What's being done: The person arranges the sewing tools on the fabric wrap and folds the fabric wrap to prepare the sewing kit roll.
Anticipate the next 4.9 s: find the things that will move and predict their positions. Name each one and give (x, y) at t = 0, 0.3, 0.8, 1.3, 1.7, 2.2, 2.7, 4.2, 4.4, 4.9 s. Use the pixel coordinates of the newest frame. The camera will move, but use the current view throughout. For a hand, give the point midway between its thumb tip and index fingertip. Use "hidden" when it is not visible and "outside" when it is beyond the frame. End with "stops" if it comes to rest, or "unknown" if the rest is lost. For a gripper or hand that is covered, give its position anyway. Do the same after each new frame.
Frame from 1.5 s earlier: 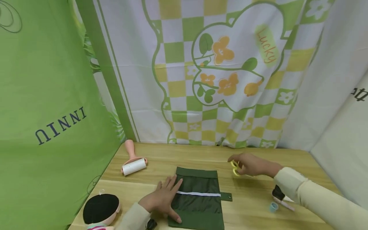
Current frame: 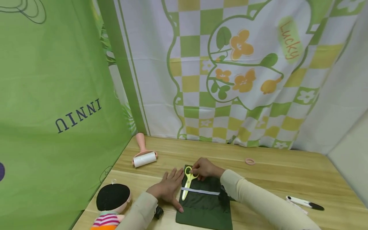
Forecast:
dark green fabric wrap: (205, 198) (205, 198) (205, 198) (205, 198) (207, 197) (207, 195) (208, 187) stops
white and black thread snips: (305, 203) (305, 203) (305, 203) (305, 203) (305, 203) (305, 203) (299, 200) (204, 157) (205, 158) (206, 171)
left hand: (187, 188) (187, 188) (187, 186) (189, 188) (195, 188) (198, 193) (198, 188) (197, 184) unknown
right hand: (193, 171) (192, 171) (192, 176) (198, 176) (273, 175) (301, 196) (301, 201) (204, 154) (205, 156) (207, 164)

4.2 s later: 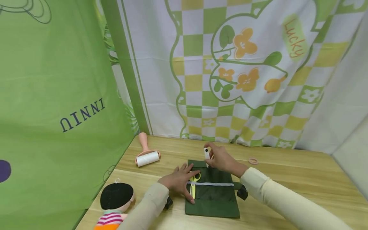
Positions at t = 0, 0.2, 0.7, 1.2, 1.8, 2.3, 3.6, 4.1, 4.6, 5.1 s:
white and black thread snips: (207, 157) (208, 158) (210, 171) (210, 188) stops
light blue thread spool: (290, 209) (290, 209) (290, 209) (290, 209) (290, 209) (290, 209) hidden (201, 178) (201, 182) (201, 182)
right hand: (207, 154) (208, 155) (210, 164) (211, 173) (228, 166) (289, 192) (200, 177) (202, 178) stops

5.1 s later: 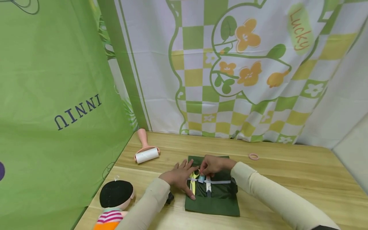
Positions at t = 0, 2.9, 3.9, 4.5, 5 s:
slim pale pink sewing tool: hidden hidden (216, 171) (215, 176) (216, 182)

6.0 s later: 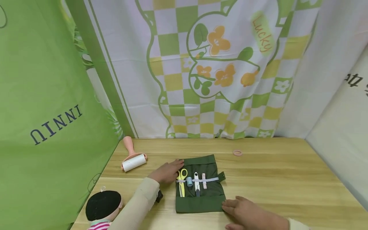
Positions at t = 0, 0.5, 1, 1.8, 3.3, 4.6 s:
dark green fabric wrap: (199, 184) (211, 186) (211, 185) (209, 186) (209, 183) (206, 184)
left hand: (184, 168) (187, 198) (182, 198) (180, 203) (189, 191) (186, 178)
right hand: (225, 213) (236, 174) (244, 204) (238, 207) (235, 192) (227, 177)

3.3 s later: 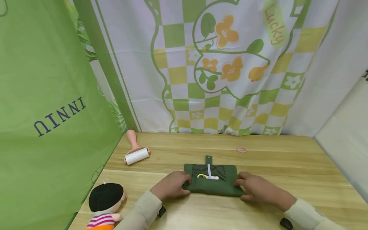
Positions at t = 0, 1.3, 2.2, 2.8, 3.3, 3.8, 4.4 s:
left hand: (192, 187) (189, 174) (209, 174) stops
right hand: (239, 190) (231, 175) (214, 168) (211, 168) (212, 168) (213, 174) (212, 178)

